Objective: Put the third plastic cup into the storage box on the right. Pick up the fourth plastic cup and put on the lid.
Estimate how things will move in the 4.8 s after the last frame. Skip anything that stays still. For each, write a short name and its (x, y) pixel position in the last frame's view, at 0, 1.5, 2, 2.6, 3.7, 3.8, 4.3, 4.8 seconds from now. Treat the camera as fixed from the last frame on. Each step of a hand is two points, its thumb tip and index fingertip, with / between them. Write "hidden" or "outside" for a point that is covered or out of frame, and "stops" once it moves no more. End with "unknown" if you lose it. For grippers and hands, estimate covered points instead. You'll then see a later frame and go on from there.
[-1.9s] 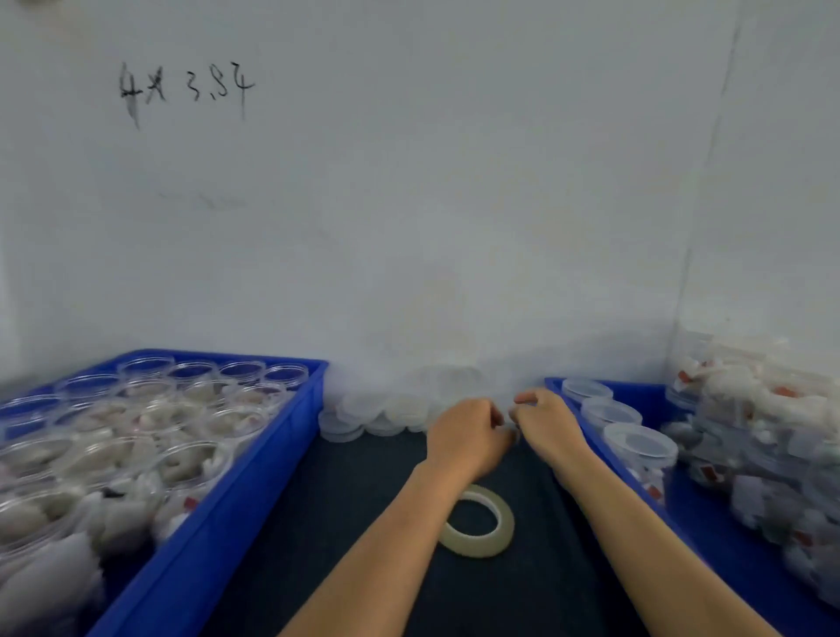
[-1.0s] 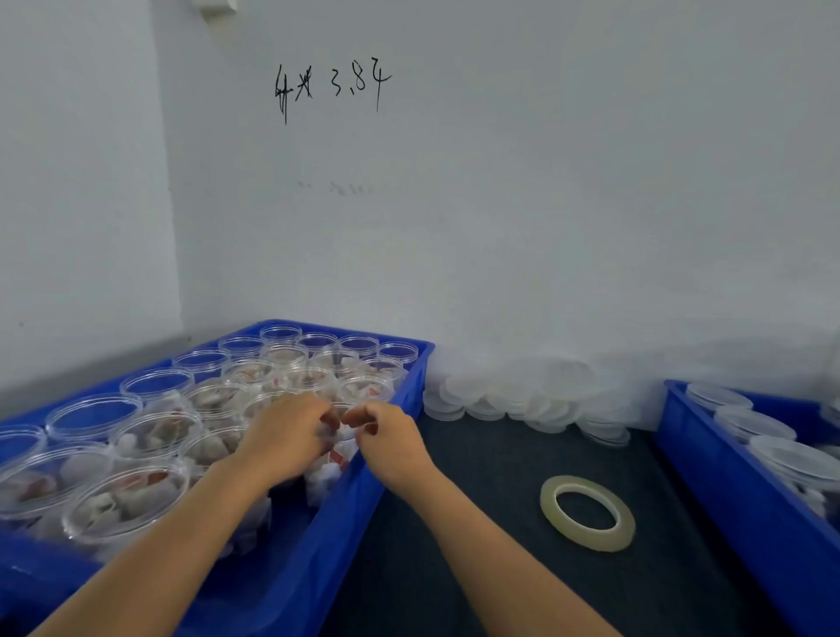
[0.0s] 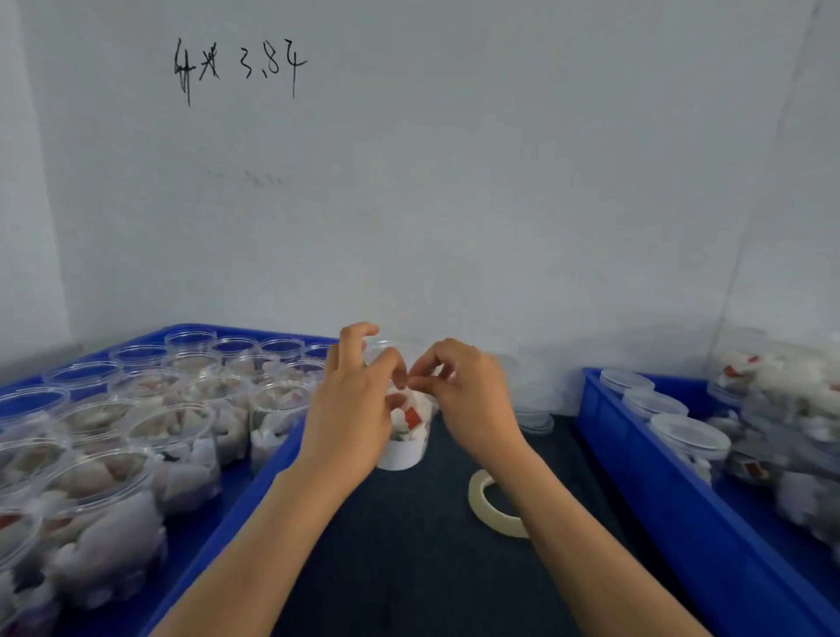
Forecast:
clear plastic cup of tea bags: (402, 418) (446, 465) (447, 462) (469, 468) (480, 486) (476, 485) (463, 479) (458, 482)
translucent plastic lid: (533, 398) (533, 398) (521, 395) (520, 438) (520, 462) (519, 463) (512, 460) (509, 466)
left hand: (399, 386)/(398, 371) (468, 490)/(428, 429) (467, 495)/(429, 431) (488, 520)/(456, 434) (493, 540)/(473, 443) (490, 542)/(449, 434) (460, 465)/(452, 452) (449, 468)/(446, 454)
right hand: (410, 381)/(411, 383) (553, 414)/(544, 393) (549, 397)/(542, 386) (528, 456)/(511, 441) (490, 460)/(517, 411) (494, 460)/(523, 410) (506, 464)/(513, 415) (499, 458)/(498, 431)

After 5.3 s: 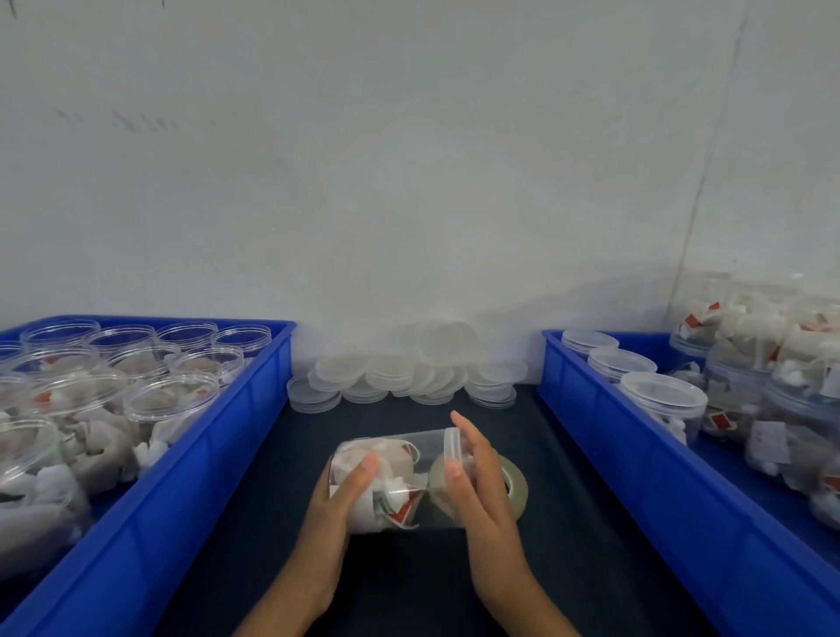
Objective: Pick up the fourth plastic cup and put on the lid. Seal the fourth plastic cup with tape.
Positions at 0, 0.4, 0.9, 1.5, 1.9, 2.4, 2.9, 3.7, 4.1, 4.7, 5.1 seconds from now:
clear plastic cup of tea bags: (398, 481) (398, 485) (406, 490) (414, 501) (431, 495) (374, 480) (369, 472) stops
translucent plastic lid: (455, 462) (456, 468) (465, 470) (470, 475) (467, 466) (372, 422) stops
roll of clear tape: (479, 489) (479, 489) (479, 489) (479, 489) (478, 487) (477, 485) (471, 486) (459, 491) (456, 498) stops
left hand: (390, 459)/(384, 442) (377, 461)/(384, 445) (391, 471)/(389, 451) (395, 468)/(400, 454) (445, 554)/(421, 440) (409, 501)/(351, 454) (416, 485)/(414, 461) (430, 497)/(432, 479) (420, 494)/(418, 494) stops
right hand: (437, 463)/(443, 415) (435, 467)/(444, 410) (459, 454)/(441, 441) (466, 461)/(449, 452) (456, 456)/(452, 417) (452, 505)/(459, 492) (441, 485)/(456, 523) (434, 521)/(435, 526) (432, 538)/(431, 529) (431, 545)/(429, 537) (432, 544)/(427, 530)

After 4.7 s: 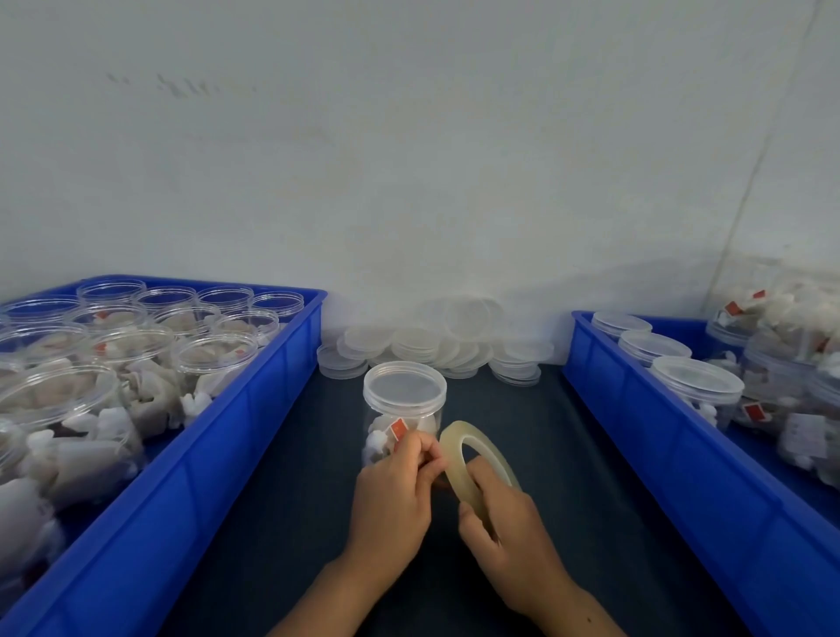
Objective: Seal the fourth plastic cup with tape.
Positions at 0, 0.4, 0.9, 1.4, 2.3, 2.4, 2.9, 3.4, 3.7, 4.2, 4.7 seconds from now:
roll of clear tape: (479, 469) (482, 465) (477, 463) (482, 463) (490, 459) (488, 456) (489, 448) (485, 423) (482, 410) (463, 402) hidden
left hand: (442, 457)/(444, 463) (443, 457)/(446, 463) (451, 453)/(448, 450) (444, 455)/(449, 461) (449, 448)/(457, 445) (459, 457)/(463, 433) (451, 441)/(454, 456) (431, 425)/(430, 435) (413, 413)/(407, 409) (395, 416)/(389, 419) (394, 415)/(389, 415)
right hand: (454, 504)/(452, 497) (455, 504)/(451, 491) (458, 501)/(454, 493) (453, 502)/(453, 496) (464, 481)/(463, 489) (467, 480)/(464, 488) (457, 463)/(466, 473) (467, 438)/(444, 434) (451, 424)/(453, 445) (442, 404)/(448, 419) (440, 402)/(437, 417)

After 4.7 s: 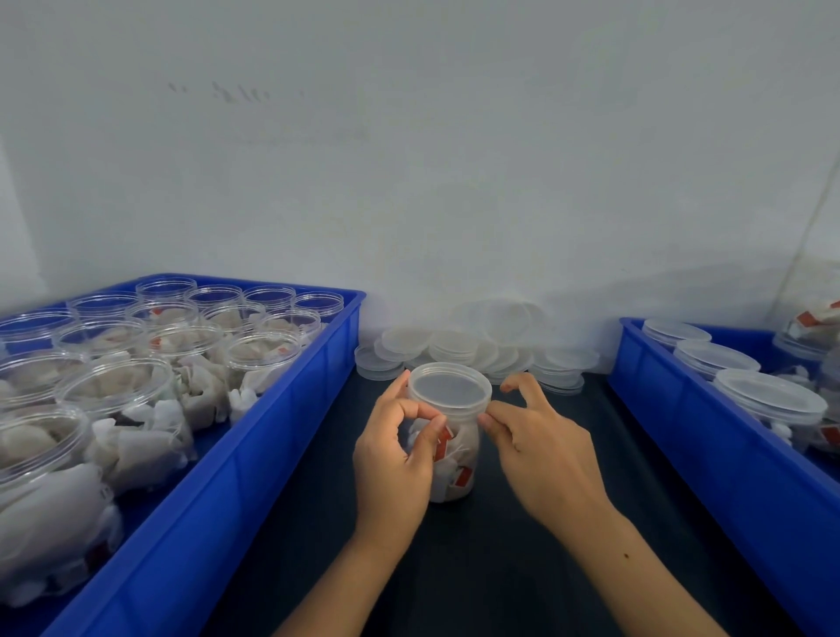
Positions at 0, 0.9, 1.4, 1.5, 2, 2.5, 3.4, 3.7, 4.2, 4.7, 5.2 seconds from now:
clear plastic cup of tea bags: (450, 444) (438, 448) (445, 487) (449, 487) (449, 487) (452, 479) (442, 469) (449, 467) (451, 473) (459, 463) (438, 460)
translucent plastic lid: (449, 387) (439, 391) (454, 410) (457, 411) (457, 413) (461, 408) (440, 399) (440, 398) (445, 405) (450, 401) (433, 398)
roll of clear tape: hidden hidden hidden hidden hidden (554, 491) (518, 462) (531, 428) (529, 442) (528, 457) (527, 472)
left hand: (437, 420)/(432, 420) (460, 424)/(422, 385) (473, 438)/(451, 401) (472, 439)/(455, 402) (465, 439)/(460, 406) (431, 395)/(451, 409) (471, 415)/(430, 391) (473, 416)/(427, 392) (460, 422)/(448, 400) (447, 397)/(435, 404) (476, 422)/(420, 389)
right hand: (485, 409)/(481, 424) (469, 412)/(452, 409) (506, 425)/(490, 426) (511, 427)/(496, 437) (500, 425)/(487, 443) (493, 419)/(458, 381) (494, 419)/(506, 458) (511, 406)/(507, 381) (490, 408)/(476, 361) (487, 406)/(478, 367) (490, 418)/(511, 473)

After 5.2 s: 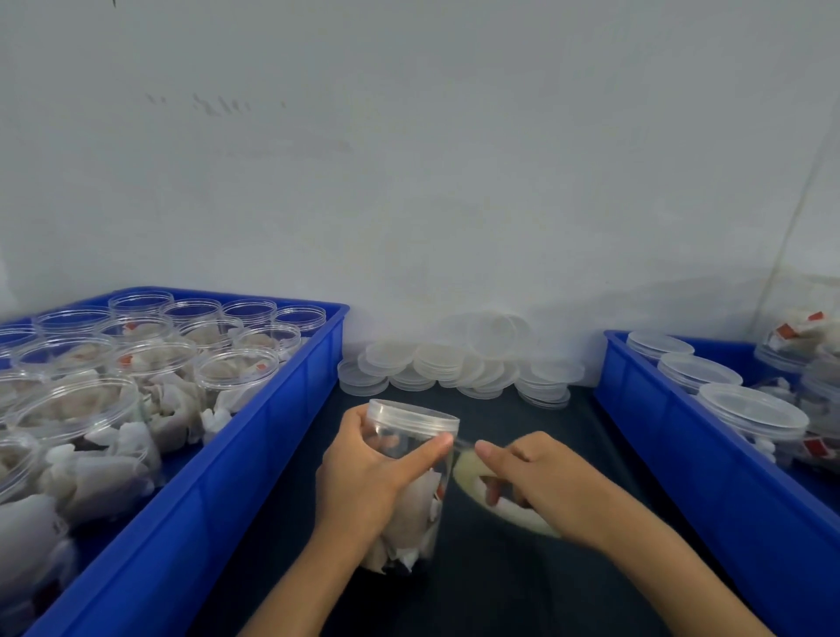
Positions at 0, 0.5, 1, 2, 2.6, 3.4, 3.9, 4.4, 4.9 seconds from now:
clear plastic cup of tea bags: (408, 493) (408, 492) (422, 505) (419, 495) (407, 499) (407, 482) (400, 487) (409, 491) (395, 491)
translucent plastic lid: (412, 418) (414, 418) (430, 429) (422, 421) (419, 426) (419, 416) (412, 419) (421, 420) (405, 420)
roll of clear tape: (509, 494) (510, 432) (503, 443) hidden (485, 446) (484, 443) (484, 441) (471, 454) (466, 455)
left hand: (455, 444)/(400, 408) (451, 453)/(403, 408) (451, 475)/(430, 420) (461, 451)/(407, 406) (439, 464)/(413, 410) (464, 449)/(404, 393) (439, 445)/(408, 405) (441, 430)/(405, 406) (446, 443)/(397, 394)
right hand: (471, 438)/(493, 495) (486, 429)/(516, 468) (478, 438)/(472, 405) (465, 436)/(462, 387) (468, 438)/(439, 396) (459, 439)/(439, 390) (464, 440)/(458, 383) (459, 439)/(442, 401) (450, 439)/(448, 390)

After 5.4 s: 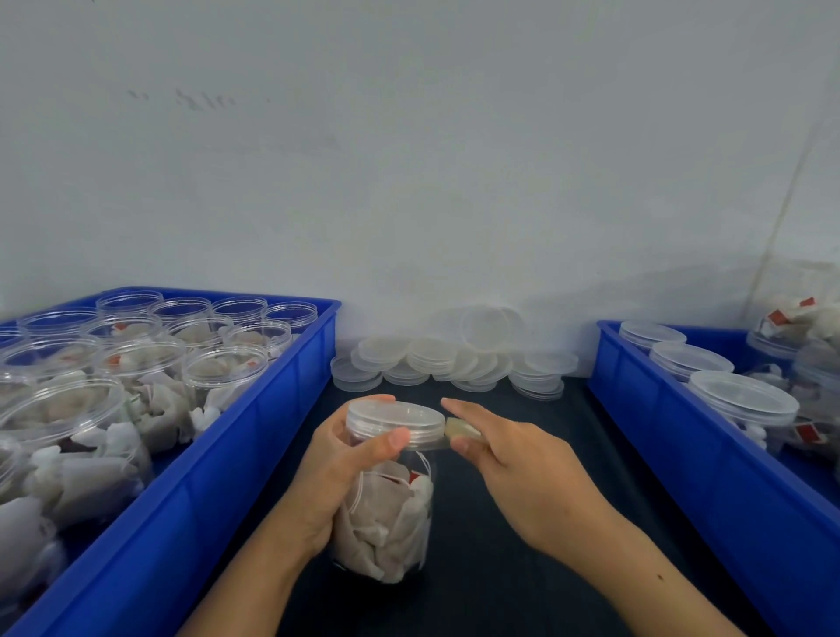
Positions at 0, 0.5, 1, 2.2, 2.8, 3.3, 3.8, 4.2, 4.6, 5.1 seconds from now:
clear plastic cup of tea bags: (387, 495) (402, 490) (379, 489) (389, 501) (408, 487) (410, 493) (416, 490) (419, 490) (425, 493) (427, 492)
translucent plastic lid: (395, 420) (412, 415) (382, 415) (399, 424) (412, 414) (416, 418) (424, 423) (427, 423) (435, 428) (438, 424)
roll of clear tape: (467, 431) (468, 440) (466, 455) hidden hidden (477, 440) (480, 430) (477, 428) (480, 428) (483, 427)
left hand: (412, 451)/(401, 400) (414, 427)/(387, 395) (407, 444)/(385, 390) (406, 472)/(395, 404) (461, 462)/(400, 378) (474, 461)/(405, 386) (481, 465)/(412, 396) (481, 467)/(412, 397) (487, 471)/(417, 401) (485, 468)/(420, 402)
right hand: (452, 427)/(439, 388) (454, 422)/(444, 389) (438, 436)/(461, 378) (444, 430)/(433, 419) (459, 441)/(450, 391) (472, 439)/(477, 469) (475, 439)/(477, 454) (479, 438)/(479, 459) (488, 445)/(485, 467) (493, 447)/(488, 463)

